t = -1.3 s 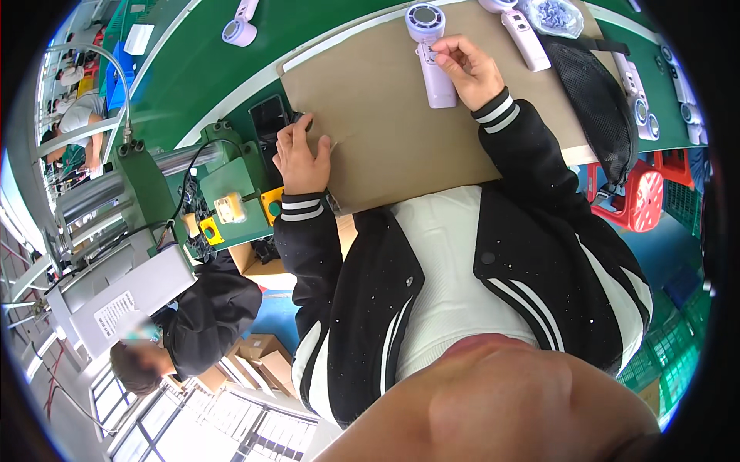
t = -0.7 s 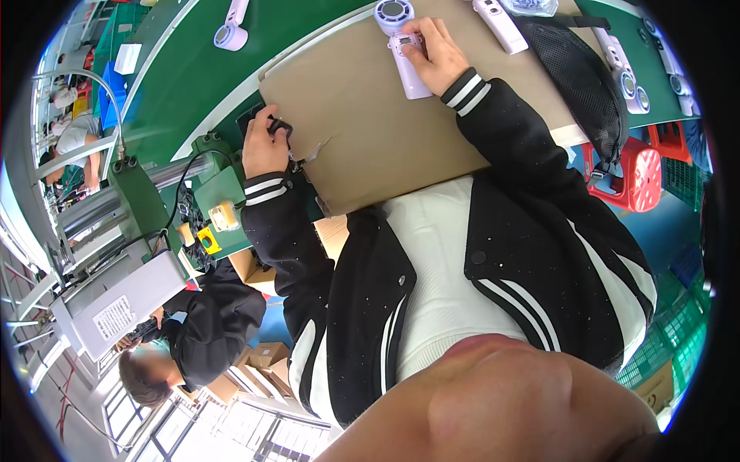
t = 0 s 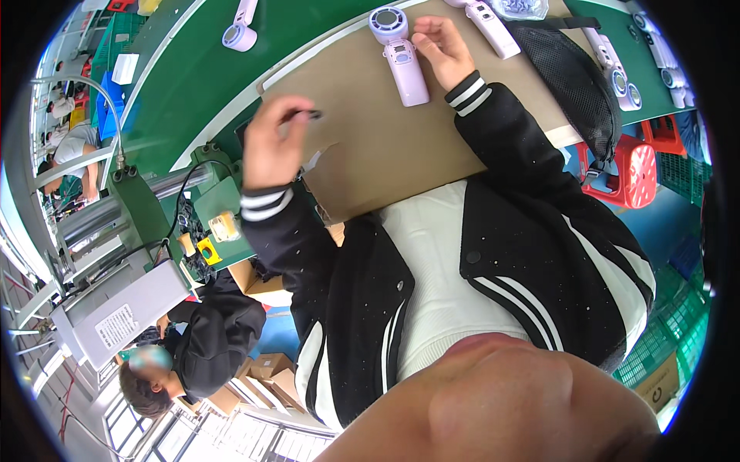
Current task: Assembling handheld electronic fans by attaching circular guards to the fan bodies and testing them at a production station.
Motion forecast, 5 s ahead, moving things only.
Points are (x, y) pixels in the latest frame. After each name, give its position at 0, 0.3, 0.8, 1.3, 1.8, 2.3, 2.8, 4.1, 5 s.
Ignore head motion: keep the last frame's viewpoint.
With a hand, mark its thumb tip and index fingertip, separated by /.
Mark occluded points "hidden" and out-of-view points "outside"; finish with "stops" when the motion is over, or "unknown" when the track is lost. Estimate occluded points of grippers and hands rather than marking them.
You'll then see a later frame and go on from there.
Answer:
lilac handheld fan: (400, 59) (400, 59) (400, 59) (392, 67) (386, 54) (383, 38) (322, 54) (239, 38) (239, 38)
lilac handheld fan: (244, 21) (244, 21) (244, 21) (244, 21) (244, 21) (244, 21) (244, 21) (288, 51) (363, 99)
small black display cover: (310, 114) (395, 63) (389, 54) (387, 54) (385, 47) (359, 48) (333, 51) (235, 28) (235, 28)
left hand: (303, 121)/(310, 107) (385, 72)/(393, 67) (382, 64)/(382, 53) (389, 67)/(373, 61) (385, 60)/(372, 41) (391, 63)/(374, 44) (330, 52)/(320, 45) (339, 51)/(307, 34) (309, 139)/(300, 132)
right hand: (417, 39)/(417, 24) (408, 36)/(400, 36) (402, 54)/(404, 62) (408, 55)/(406, 50) (398, 59)/(398, 53) (400, 55)/(397, 49) (369, 76)/(366, 66) (287, 59)/(295, 29) (504, 0)/outside

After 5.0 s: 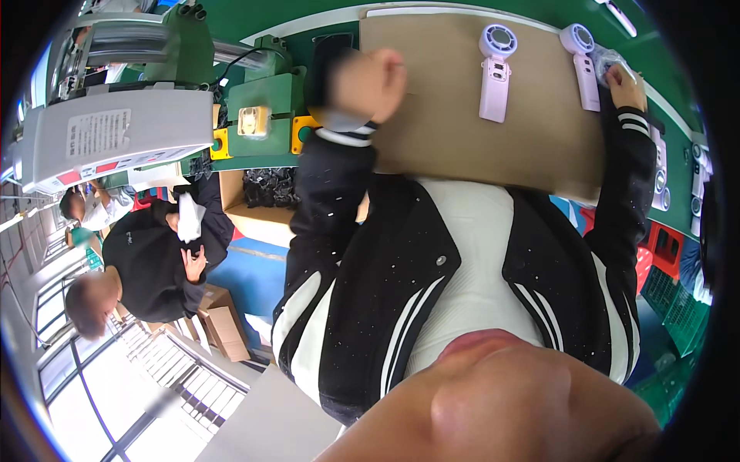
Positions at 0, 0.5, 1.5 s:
small black display cover: hidden (340, 98) (374, 60)
left hand: (400, 75)/(395, 65) (344, 105)/(346, 85) (377, 68)/(376, 50)
right hand: (609, 77)/(611, 76) (593, 65)/(593, 62) (593, 57)/(593, 57)

